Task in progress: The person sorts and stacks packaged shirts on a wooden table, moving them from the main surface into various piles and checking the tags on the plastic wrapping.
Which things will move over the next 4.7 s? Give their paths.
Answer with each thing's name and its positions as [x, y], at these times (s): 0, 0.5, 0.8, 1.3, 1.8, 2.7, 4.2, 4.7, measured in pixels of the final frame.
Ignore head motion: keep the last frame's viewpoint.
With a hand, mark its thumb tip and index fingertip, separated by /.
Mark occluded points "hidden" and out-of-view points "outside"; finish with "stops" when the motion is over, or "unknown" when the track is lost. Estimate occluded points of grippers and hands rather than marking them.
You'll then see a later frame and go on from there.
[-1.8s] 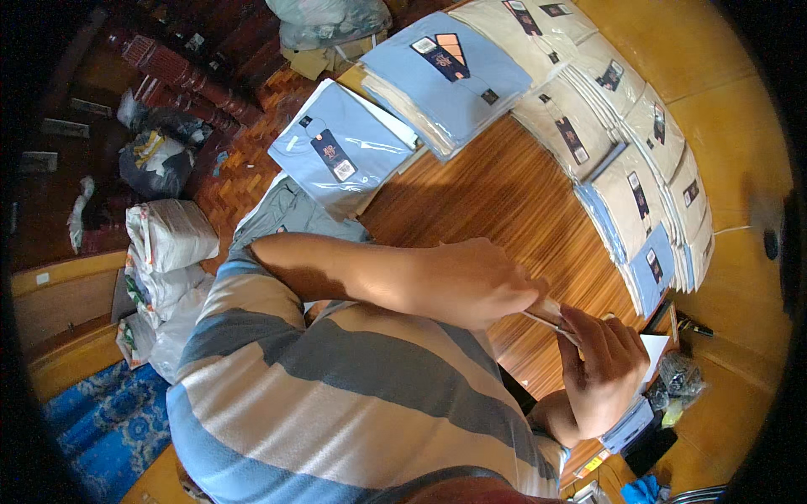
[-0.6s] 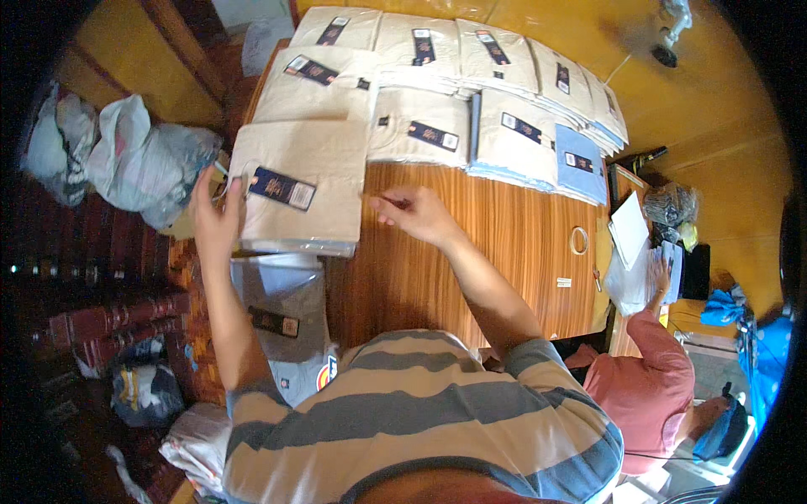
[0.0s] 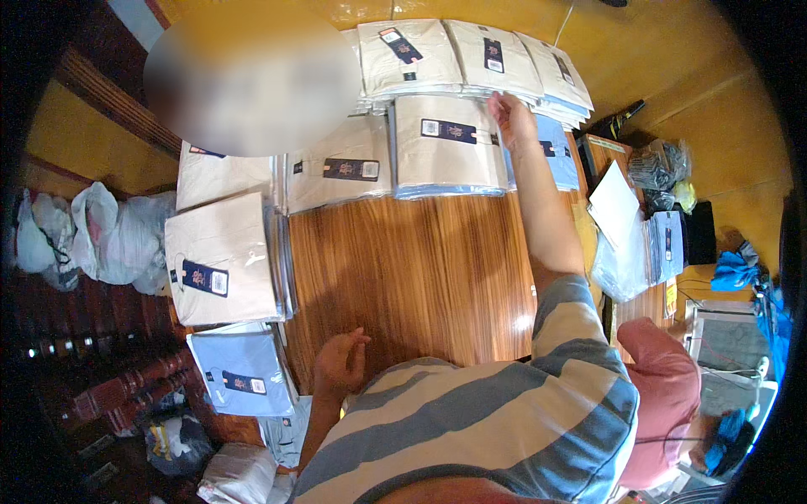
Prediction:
cream shirt in plastic wrap: [493, 57] [491, 51] [518, 82] [460, 278] [450, 336] [411, 342] [220, 246] [213, 259]
left hand: [361, 345]/[361, 333] [402, 345]/[400, 327] [393, 291]/[412, 269] [412, 278]/[431, 256] [318, 379]/[401, 319] [376, 351]/[367, 331] [175, 263]/[185, 253] [190, 357]/[167, 336]
right hand: [503, 93]/[496, 92] [500, 64]/[499, 67] [530, 98]/[536, 94] [504, 298]/[500, 289] [497, 312]/[496, 284] [453, 343]/[471, 323] [256, 229]/[280, 202] [412, 225]/[418, 206]

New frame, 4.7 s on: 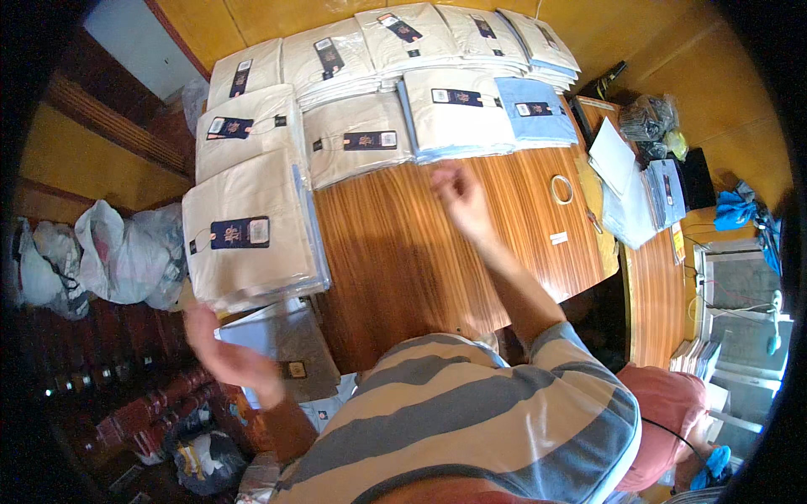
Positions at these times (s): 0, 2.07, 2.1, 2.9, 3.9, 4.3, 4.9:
cream shirt in plastic wrap: [542, 38] [541, 187] [537, 194] [565, 274] [536, 112] stops
light blue shirt in plastic wrap: hidden [552, 55] [552, 55] [552, 55] [552, 55] [539, 42] [569, 70]
left hand: [228, 331]/[200, 312] [543, 243]/[531, 211] [538, 248]/[525, 215] [519, 288]/[523, 266] [478, 247]/[471, 220] [480, 248]/[472, 222] [493, 240]/[480, 214]
right hand: [437, 183]/[440, 167] [596, 245]/[604, 220] [598, 245]/[607, 218] [569, 284]/[571, 251] [550, 105]/[557, 106] [548, 56]/[541, 61] [596, 95]/[595, 86]

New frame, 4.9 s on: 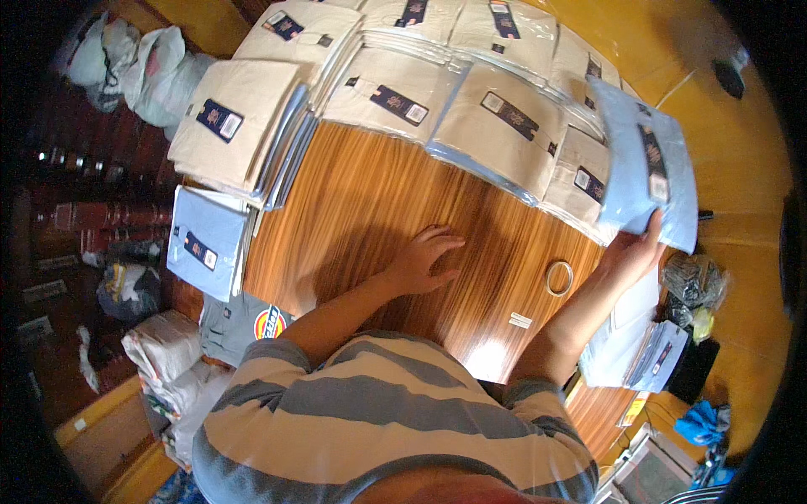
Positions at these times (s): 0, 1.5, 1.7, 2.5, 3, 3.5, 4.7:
light blue shirt in plastic wrap: [647, 164] [392, 83] [400, 83] [393, 86] [404, 86] stops
cream shirt in plastic wrap: hidden [644, 138] [644, 138] [644, 138] [644, 138] [654, 149] [208, 250]
left hand: [455, 275]/[461, 242] [378, 121]/[390, 126] [383, 124]/[391, 129] [412, 150]/[411, 152] [417, 154]/[410, 161] [406, 148]/[402, 157] [198, 277]/[203, 268]
right hand: [659, 213]/[666, 205] [424, 120]/[439, 122] [423, 120]/[446, 120] [428, 146]/[433, 107] [653, 200]/[650, 199] [666, 172]/[664, 172] [186, 303]/[161, 265]

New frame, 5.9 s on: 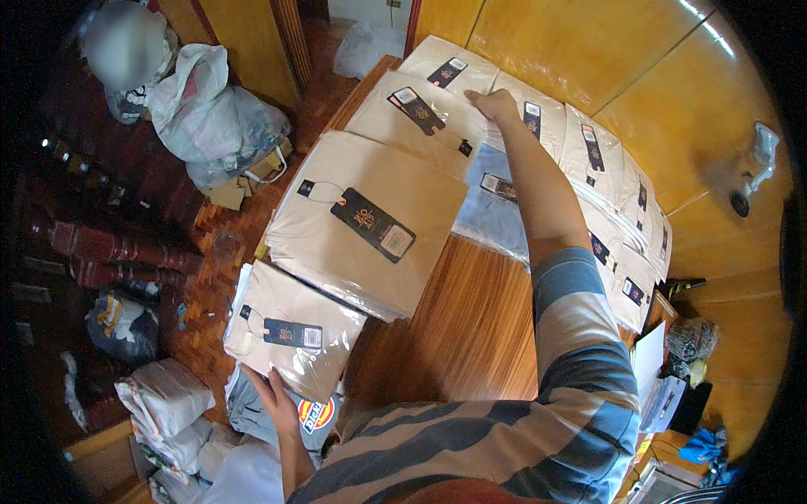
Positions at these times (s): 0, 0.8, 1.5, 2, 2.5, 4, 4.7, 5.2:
cream shirt in plastic wrap: [530, 116] [647, 137] [653, 468] [530, 364] [479, 369] [407, 237] [366, 219] [366, 219]
left hand: [270, 373]/[243, 362] [340, 401]/[339, 400] [505, 380]/[534, 321] [482, 360]/[483, 336] [447, 373]/[433, 341] [290, 220]/[274, 176] [282, 216]/[265, 180] [379, 413]/[396, 383]
right hand: [469, 96]/[490, 104] [693, 105]/[701, 111] [700, 461]/[708, 443] [595, 360]/[575, 347] [512, 376]/[510, 371] [497, 254]/[512, 216] [480, 251]/[491, 235] [533, 157]/[524, 157]

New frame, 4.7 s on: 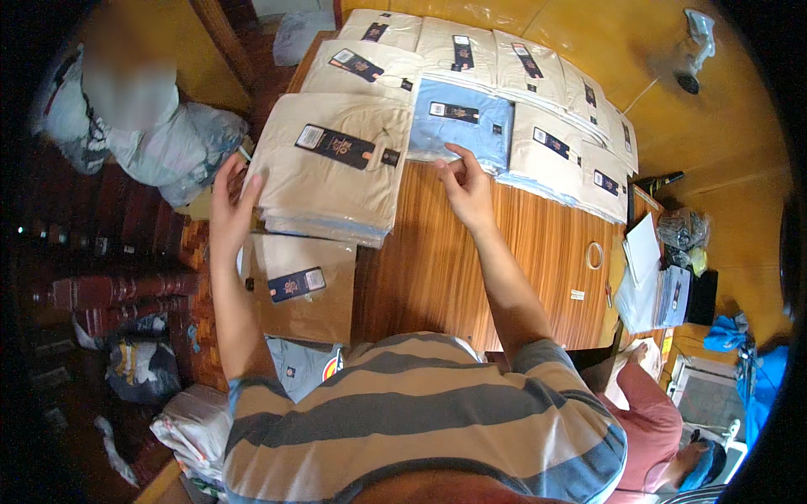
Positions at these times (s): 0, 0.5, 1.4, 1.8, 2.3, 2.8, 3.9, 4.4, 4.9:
cream shirt in plastic wrap: [458, 52] [458, 52] [436, 44] [313, 120] [314, 155] [310, 165] stops
left hand: [258, 178]/[237, 157] [390, 335]/[395, 296] [223, 117]/[232, 99] [250, 129]/[254, 122] [264, 149]/[260, 126] [264, 150]/[263, 123] [265, 155]/[268, 129] [268, 156]/[269, 129] [268, 160]/[270, 136]
right hand: [439, 164]/[445, 150] [470, 81]/[463, 85] outside [387, 69]/[395, 81] [366, 112]/[391, 78] [299, 163]/[298, 116] unknown

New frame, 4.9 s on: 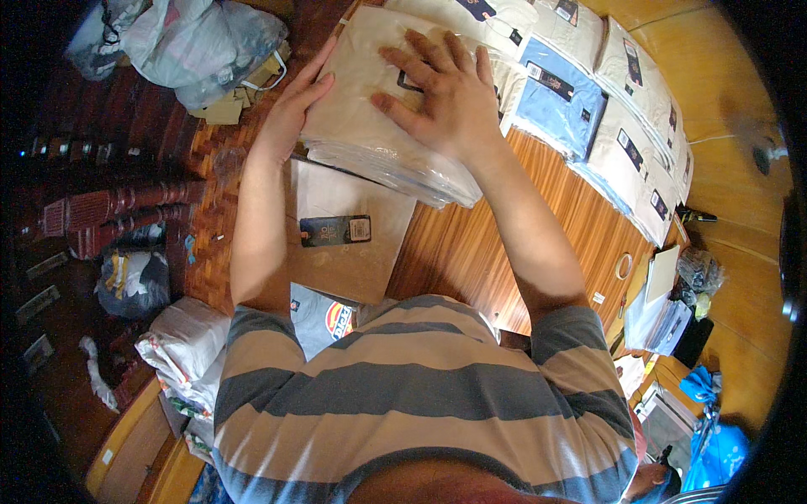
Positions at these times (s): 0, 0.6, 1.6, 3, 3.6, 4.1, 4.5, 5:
cream shirt in plastic wrap: [395, 94] [395, 94] [395, 94] [395, 94] [405, 92] [396, 87] [439, 92] [439, 92]
left hand: [333, 74]/[338, 44] [327, 81]/[332, 49] [401, 58]/[403, 21] [393, 73]/[398, 36] [344, 47]/[345, 69] [329, 43]/[342, 62] [243, 72]/[197, 59] [490, 258]/[495, 225]

